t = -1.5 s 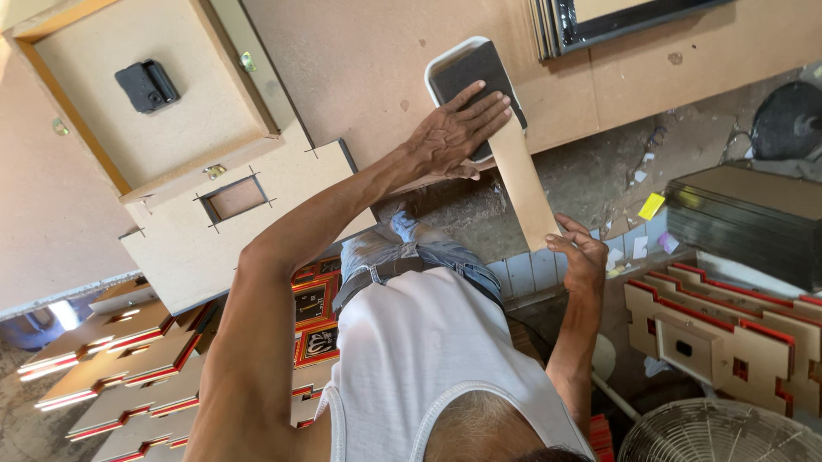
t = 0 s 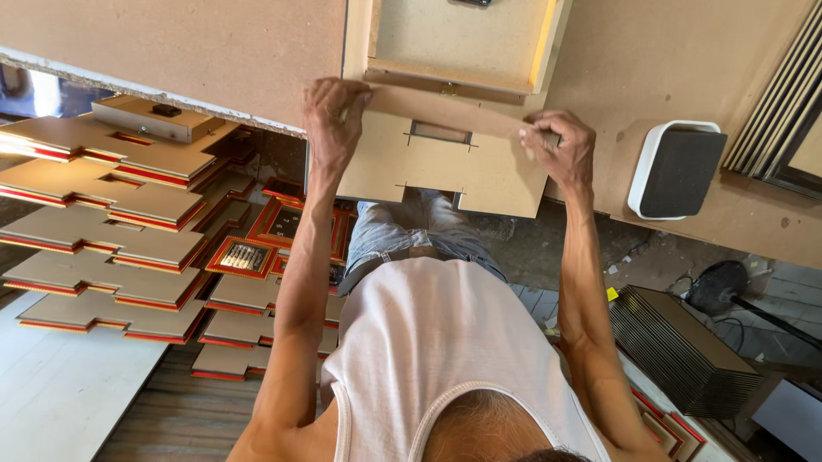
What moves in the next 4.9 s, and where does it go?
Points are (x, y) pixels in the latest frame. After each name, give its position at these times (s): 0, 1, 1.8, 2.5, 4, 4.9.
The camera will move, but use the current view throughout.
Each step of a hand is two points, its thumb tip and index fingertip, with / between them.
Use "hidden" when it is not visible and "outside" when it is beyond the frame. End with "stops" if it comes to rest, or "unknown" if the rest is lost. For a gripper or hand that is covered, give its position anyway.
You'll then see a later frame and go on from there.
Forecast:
brown paper tape strip: (444, 110) (448, 94) (448, 91) (443, 79) (445, 85) (445, 88)
left hand: (366, 92)/(363, 91) (369, 71)/(360, 69) (369, 77)/(359, 74) (375, 73)/(365, 68) (380, 70)/(393, 57) (431, 131)/(402, 81)
right hand: (526, 130)/(532, 130) (529, 109)/(538, 108) (531, 104)/(547, 94) (502, 98)/(521, 60) (519, 86)/(508, 80) (512, 151)/(530, 117)

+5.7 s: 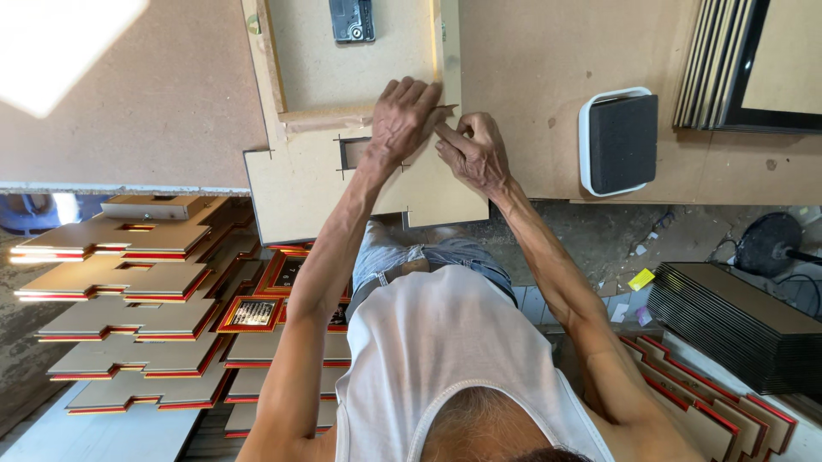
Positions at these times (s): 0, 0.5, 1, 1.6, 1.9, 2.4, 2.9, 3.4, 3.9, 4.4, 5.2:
wooden wall clock frame: (352, 23) (352, 23) (352, 23) (352, 23) (352, 23) (352, 23) (352, 23) (352, 23) (345, 37) (292, 22) (360, 63)
brown paper tape strip: (360, 119) (342, 134) (345, 133) (345, 133) (349, 131) (345, 132) (346, 133) (268, 48) stops
left hand: (449, 109)/(435, 91) (426, 137)/(420, 117) (428, 116)/(416, 84) (294, 129)/(242, 99) (307, 133)/(266, 97) (301, 127)/(276, 94) (316, 144)/(278, 113) (297, 127)/(275, 101) (297, 125)/(272, 101) (331, 62)/(305, 38) (403, 148)/(407, 125)
right hand: (438, 148)/(436, 127) (429, 159)/(428, 145) (473, 143)/(482, 126) (415, 144)/(433, 137) (416, 137)/(435, 119) (350, 189)/(343, 147) (372, 183)/(368, 140) (398, 184)/(398, 149) (448, 178)/(453, 151) (341, 245)/(331, 221) outside/(666, 385)

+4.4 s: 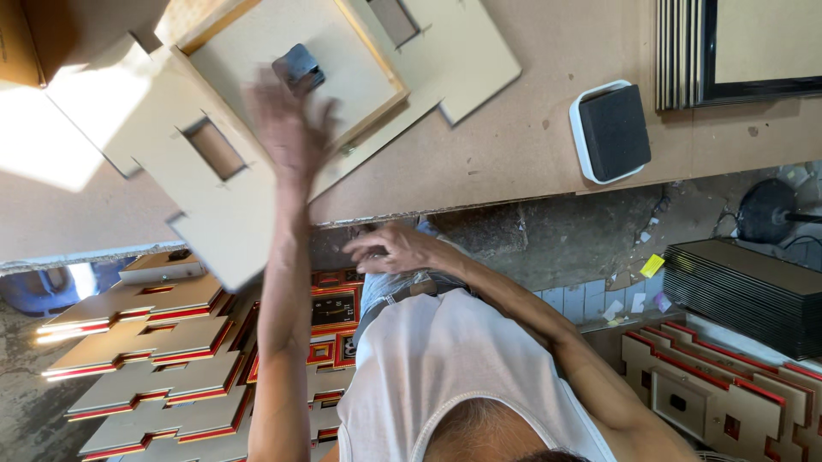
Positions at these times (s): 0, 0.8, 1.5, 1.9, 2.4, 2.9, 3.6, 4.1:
wooden wall clock frame: (298, 72) (362, 97) stops
left hand: (332, 103)/(306, 85) (407, 170)/(408, 149) (371, 169)/(383, 162) (393, 167)/(400, 154) (363, 130)/(358, 114) outside unknown
right hand: (364, 270)/(351, 250) (776, 371)/(725, 308) outside outside (540, 141)/(534, 105) (512, 153)/(508, 125) (498, 199)/(504, 160) (550, 211)/(565, 171)

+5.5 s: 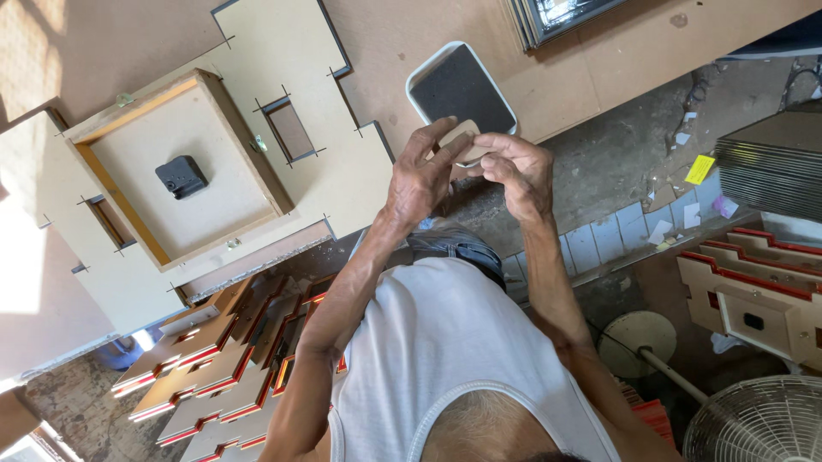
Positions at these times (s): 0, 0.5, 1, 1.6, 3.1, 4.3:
brown paper tape strip: (462, 141) (448, 137) (448, 89) (455, 87) (495, 126) (508, 170)
left hand: (456, 166)/(470, 132) (444, 139)/(435, 90) (468, 112)/(473, 73) (486, 182)/(497, 120) (490, 189)/(494, 94) (485, 173)/(493, 127)
right hand: (488, 164)/(480, 142) (463, 148)/(471, 125) (476, 111)/(488, 87) (534, 141)/(549, 123) (513, 158)/(522, 160) (553, 224)/(556, 223)

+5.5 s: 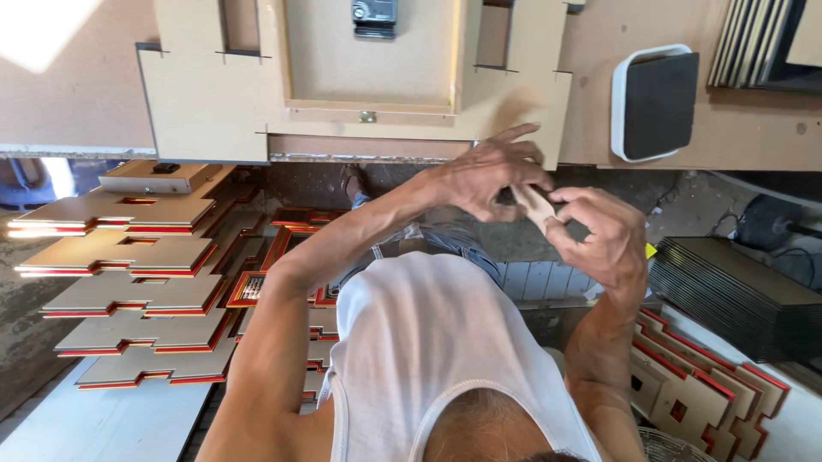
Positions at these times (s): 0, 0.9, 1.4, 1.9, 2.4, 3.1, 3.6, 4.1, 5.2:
brown paper tape strip: (534, 205) (360, 126) (364, 124) (370, 122) (369, 117) (366, 112) (359, 112) (342, 113) (342, 113)
left hand: (512, 211)/(542, 190) (299, 110)/(287, 108) (313, 102)/(298, 100) (304, 96)/(297, 101) (304, 94)/(293, 95) (305, 89)/(284, 81) (321, 99)/(317, 67) (236, 210)/(207, 207) (395, 355)/(387, 345)
right hand: (553, 219)/(565, 219) (450, 128)/(462, 126) (466, 121)/(478, 120) (470, 112)/(477, 115) (468, 107)/(475, 112) (455, 106)/(476, 68) (432, 104)/(438, 88) (465, 76)/(449, 64) (431, 94)/(421, 79)

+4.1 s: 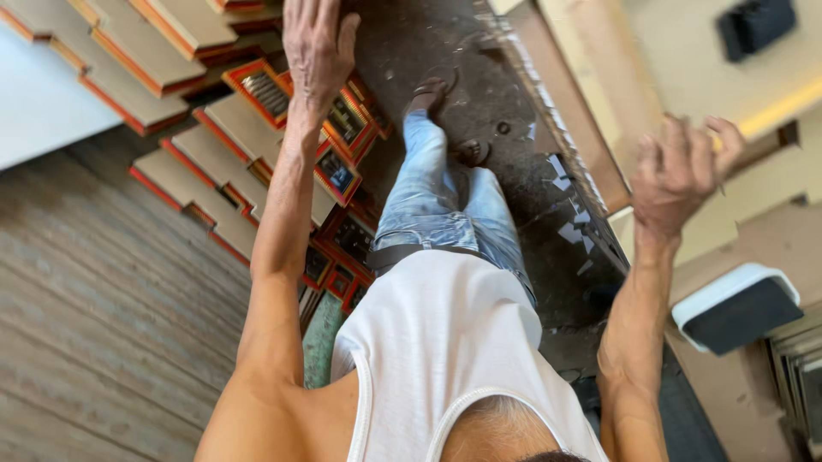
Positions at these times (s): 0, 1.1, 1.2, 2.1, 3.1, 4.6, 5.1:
wooden wall clock frame: (751, 32) (751, 32) (751, 32) (751, 32) (751, 32) (751, 32) (774, 29)
brown paper tape strip: (614, 90) (614, 90) (614, 90) (595, 107) (585, 104) (578, 80) (579, 88)
left hand: (357, 16)/outside (617, 418)/(680, 433) (633, 231)/(705, 237) (573, 78)/(612, 42) (527, 130)/(571, 107) (650, 149)/(689, 109) (559, 26)/outside
right hand: (659, 152)/(666, 131) (634, 138)/(653, 121) (630, 136)/(648, 122) (605, 129)/(623, 137) (520, 151)/(573, 120) (643, 200)/(654, 192) (604, 153)/(618, 161)

